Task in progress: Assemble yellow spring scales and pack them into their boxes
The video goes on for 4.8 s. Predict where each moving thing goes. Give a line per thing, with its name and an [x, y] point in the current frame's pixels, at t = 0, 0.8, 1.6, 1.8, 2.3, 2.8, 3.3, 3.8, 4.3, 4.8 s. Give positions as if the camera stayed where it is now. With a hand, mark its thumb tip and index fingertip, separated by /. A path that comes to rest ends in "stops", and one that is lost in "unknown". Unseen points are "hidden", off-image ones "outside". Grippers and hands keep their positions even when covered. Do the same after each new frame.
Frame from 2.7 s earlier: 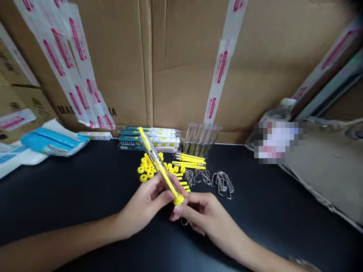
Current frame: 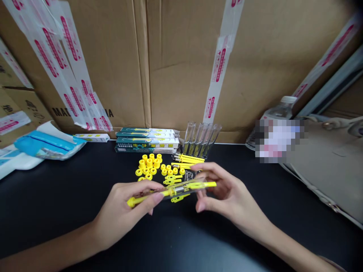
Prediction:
clear tube spring scale with yellow rod: [170, 193] [163, 186] [160, 182] [161, 183] [163, 185] [164, 188] [161, 195] stops
metal hook: hidden hidden hidden hidden hidden hidden [126, 220] [121, 222] [119, 221] hidden
left hand: [161, 194]/[164, 194] [157, 185]/[161, 180] [155, 182]/[157, 181] [156, 183]/[158, 182] [158, 187]/[160, 185] [162, 187]/[164, 187] [155, 185]/[152, 196] [152, 180]/[166, 188] [148, 182]/[157, 195] [163, 193]/[169, 184]
right hand: [192, 203]/[191, 170] [192, 189]/[189, 190] [196, 179]/[195, 173] [197, 178]/[195, 171] [196, 180]/[193, 172] [193, 183]/[192, 179] [193, 185]/[193, 183] [192, 185]/[194, 183] [191, 190]/[195, 190] [193, 186]/[196, 182]

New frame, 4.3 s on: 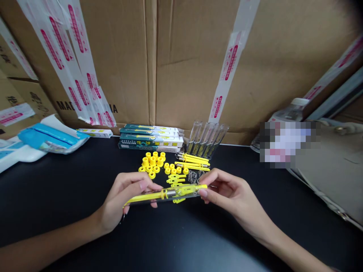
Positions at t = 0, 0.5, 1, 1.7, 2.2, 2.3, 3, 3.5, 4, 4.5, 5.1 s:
clear tube spring scale with yellow rod: [165, 194] [167, 192] [166, 194] [164, 191] [165, 190] [164, 191] [164, 185] [166, 190] stops
metal hook: [123, 218] hidden hidden [121, 224] [119, 225] [118, 225] hidden hidden hidden hidden [118, 225]
yellow flanged end cap: hidden hidden hidden hidden [163, 156] [162, 155] [208, 169] [205, 176] [205, 178] [201, 181] [199, 182]
left hand: [153, 180]/[161, 193] [168, 192]/[173, 182] [166, 191]/[172, 186] [162, 188]/[169, 183] [162, 187]/[171, 182] [162, 188]/[171, 182] [162, 182]/[168, 177] [164, 187]/[171, 180] [164, 188]/[172, 183] stops
right hand: [197, 190]/[202, 190] [199, 186]/[202, 182] [199, 189]/[201, 183] [207, 171]/[198, 158] [164, 157]/[158, 151] [162, 158]/[159, 153] [209, 171]/[205, 160] [209, 179]/[200, 174] [207, 180]/[201, 165] [203, 185]/[201, 175] [200, 188]/[199, 176]

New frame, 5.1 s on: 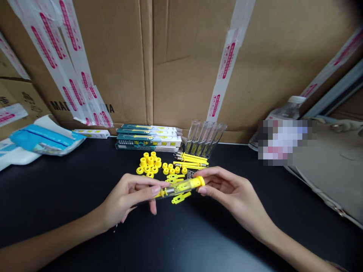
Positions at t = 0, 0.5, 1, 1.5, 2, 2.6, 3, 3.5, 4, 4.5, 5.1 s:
clear tube spring scale with yellow rod: [163, 193] [162, 194] [162, 193] [162, 196] [162, 196] [166, 192] [159, 181] [160, 181] [161, 180] [163, 186] [164, 189]
yellow flanged end cap: [197, 182] [197, 183] [197, 183] [195, 187] [193, 187] [194, 181] [184, 165] [186, 165] [185, 165] [190, 174] [192, 179]
small yellow adjusting nut: hidden hidden hidden hidden hidden hidden hidden hidden [200, 164] [200, 175] [201, 177]
left hand: [162, 186]/[169, 185] [158, 184]/[168, 186] [158, 183]/[166, 181] [155, 182]/[168, 187] [153, 180]/[168, 187] [167, 194]/[173, 186] [158, 179]/[165, 176] [159, 179]/[164, 177] [158, 179]/[164, 177] [163, 189]/[168, 182] [162, 192]/[168, 182]
right hand: [198, 188]/[197, 177] [197, 190]/[197, 179] [198, 186]/[195, 177] [198, 185]/[192, 184] [192, 193]/[190, 180] [199, 184]/[195, 170] [202, 167]/[198, 165] [186, 169]/[187, 168] [189, 164]/[184, 158] [203, 177]/[198, 172] [202, 180]/[198, 173]

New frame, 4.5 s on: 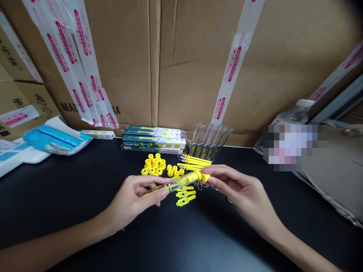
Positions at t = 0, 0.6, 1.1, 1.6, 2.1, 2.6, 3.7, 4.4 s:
clear tube spring scale with yellow rod: [168, 188] [169, 191] [170, 195] [169, 192] stops
yellow flanged end cap: [195, 176] [198, 181] [200, 186] [198, 181] stops
right hand: [209, 180]/[204, 175] [208, 183]/[204, 176] [208, 179]/[203, 183] [209, 177]/[200, 177] [207, 178]/[202, 175] [205, 183]/[200, 174] [207, 183]/[202, 169] [207, 181]/[203, 170]

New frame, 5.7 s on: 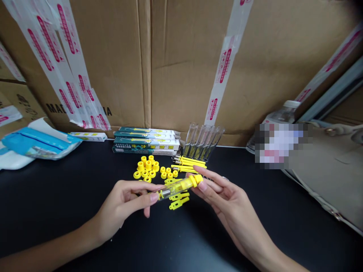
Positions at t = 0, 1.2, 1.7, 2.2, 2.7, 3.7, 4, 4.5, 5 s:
small yellow adjusting nut: [199, 179] [198, 178] [210, 178] [217, 177] [209, 172] [199, 181] stops
right hand: [200, 181]/[194, 169] [195, 186]/[205, 193] [198, 183]/[203, 170] [217, 174]/[216, 173] [208, 175]/[206, 169] [199, 182]/[195, 178] [196, 188]/[191, 171] [198, 185]/[194, 174] [200, 183]/[193, 177]

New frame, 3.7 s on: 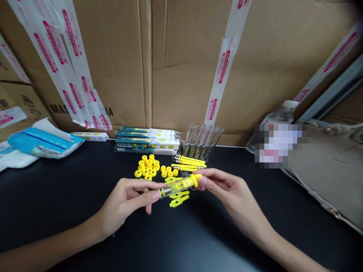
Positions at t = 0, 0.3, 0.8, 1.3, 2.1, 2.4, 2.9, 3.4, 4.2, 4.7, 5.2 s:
right hand: [198, 179]/[195, 176] [195, 185]/[191, 169] [197, 182]/[193, 172] [199, 179]/[193, 175] [194, 182]/[194, 180] [194, 182]/[193, 177] [194, 184]/[195, 182] [194, 184]/[192, 176] [194, 184]/[198, 185] [193, 184]/[199, 190] [193, 185]/[188, 174]

